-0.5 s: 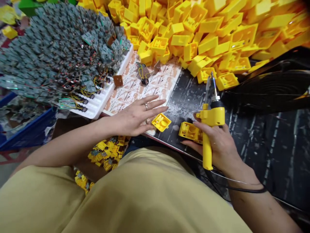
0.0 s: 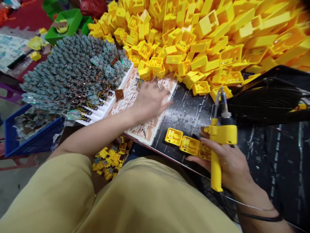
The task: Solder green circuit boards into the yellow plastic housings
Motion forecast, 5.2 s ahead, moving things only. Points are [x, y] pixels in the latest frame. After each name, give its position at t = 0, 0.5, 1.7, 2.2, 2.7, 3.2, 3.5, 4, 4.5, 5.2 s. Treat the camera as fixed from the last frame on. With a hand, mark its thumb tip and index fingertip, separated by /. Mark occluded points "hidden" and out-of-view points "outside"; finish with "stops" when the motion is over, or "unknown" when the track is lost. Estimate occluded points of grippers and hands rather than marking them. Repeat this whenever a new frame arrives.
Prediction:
yellow soldering gun: [220, 138] [226, 136] hidden [211, 160] [205, 158] [215, 160] [206, 158] [217, 159] [202, 155] [216, 158]
yellow plastic housing: [205, 152] [208, 151] [212, 149] stops
green circuit board with wires: hidden [143, 122] [156, 139] hidden hidden hidden hidden hidden hidden hidden
left hand: [173, 103]/[168, 96] [138, 118]/[146, 119] [163, 127]/[163, 131] [165, 128]/[165, 131] [166, 128]/[163, 131] stops
right hand: [190, 152]/[199, 137] [194, 151]/[206, 135] unknown

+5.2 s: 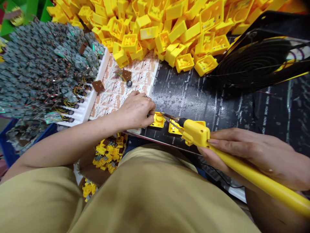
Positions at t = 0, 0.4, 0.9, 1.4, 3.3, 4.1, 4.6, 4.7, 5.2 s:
yellow soldering gun: [198, 135] [198, 137] [199, 140] [189, 140] [184, 105] [198, 105] [199, 119] [199, 121] [200, 136]
yellow plastic housing: [176, 127] [176, 127] [176, 127] [176, 127] [162, 118] [165, 118] stops
yellow plastic housing: [199, 124] [199, 124] [199, 124] [199, 124] [174, 121] [180, 122] stops
green circuit board with wires: [123, 75] [123, 75] [123, 75] [123, 75] [124, 78] [146, 110] [153, 109] [153, 109] [160, 98]
left hand: [151, 116]/[148, 117] [148, 112]/[148, 102] [147, 119]/[146, 122] [147, 121]/[146, 123] [123, 67]/[118, 70] [128, 103]/[136, 105] [154, 107]/[154, 109] [154, 110]/[155, 111] [157, 112]/[157, 113]

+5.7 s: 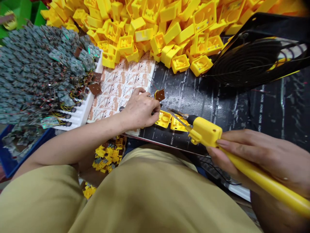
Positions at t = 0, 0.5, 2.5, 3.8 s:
yellow soldering gun: [207, 133] [191, 134] [202, 142] [238, 128]
left hand: [156, 112]/[154, 114] [156, 112]/[154, 115] [152, 117]/[150, 119] [154, 118]/[151, 118]
right hand: [206, 145]/[207, 147] [192, 145]/[201, 147] [207, 151]/[210, 145] [226, 152]/[256, 115]

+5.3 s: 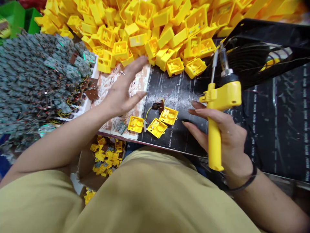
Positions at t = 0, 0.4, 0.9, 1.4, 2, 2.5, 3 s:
yellow soldering gun: [221, 100] [232, 113] [222, 127] [212, 140] [204, 134] [212, 133] [211, 137]
green circuit board with wires: [153, 111] [153, 111] [150, 117] [150, 122] stops
left hand: [149, 98]/[154, 85] [170, 99]/[168, 98] [159, 111]/[160, 112] [158, 114]/[160, 115] [160, 112]/[161, 113] [161, 112]/[161, 113] [158, 113]/[159, 114]
right hand: [185, 127]/[195, 112] [199, 132]/[202, 127] unknown

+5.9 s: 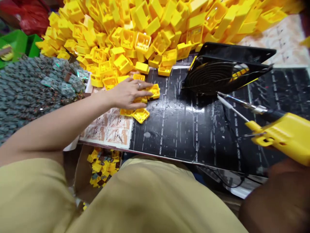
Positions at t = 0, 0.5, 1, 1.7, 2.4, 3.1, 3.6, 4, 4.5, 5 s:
yellow soldering gun: hidden [196, 120] [163, 110] [162, 125] [151, 124] [142, 124] [150, 122] [157, 121] [165, 120] [145, 122]
yellow plastic housing: [141, 115] [135, 124] [153, 127] [161, 137] [159, 136] [159, 136] [159, 136] [159, 136] [164, 132] [157, 134]
yellow plastic housing: hidden [125, 112] [137, 129] [141, 137] [144, 131] [144, 131] [144, 131] [144, 131] [144, 131] [142, 133]
yellow plastic housing: hidden hidden [120, 116] [121, 118] [120, 121] [120, 125] [119, 127] [119, 129] [115, 132] [126, 135]
yellow plastic housing: [153, 91] [151, 100] stops
left hand: [147, 104]/[153, 96] [119, 122]/[124, 105] [125, 134]/[133, 119] [134, 146]/[139, 131] [119, 127]/[119, 125] [134, 141]/[143, 120] [110, 115]/[113, 100] [115, 129]/[118, 118] [118, 138]/[123, 126] [127, 143]/[132, 125]

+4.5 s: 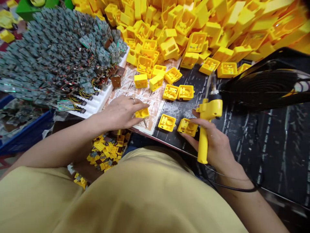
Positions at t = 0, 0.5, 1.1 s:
yellow soldering gun: [209, 113] [183, 111] [211, 114]
yellow plastic housing: [188, 127] [180, 128] [191, 132]
yellow plastic housing: [167, 123] [168, 122] [173, 128]
yellow plastic housing: [142, 113] [153, 119] [158, 122]
left hand: [144, 120]/[149, 110] [151, 127]/[161, 111] [119, 78]/[122, 72]
right hand: [181, 134]/[187, 122] [171, 134]/[171, 122] [185, 133]/[192, 120]

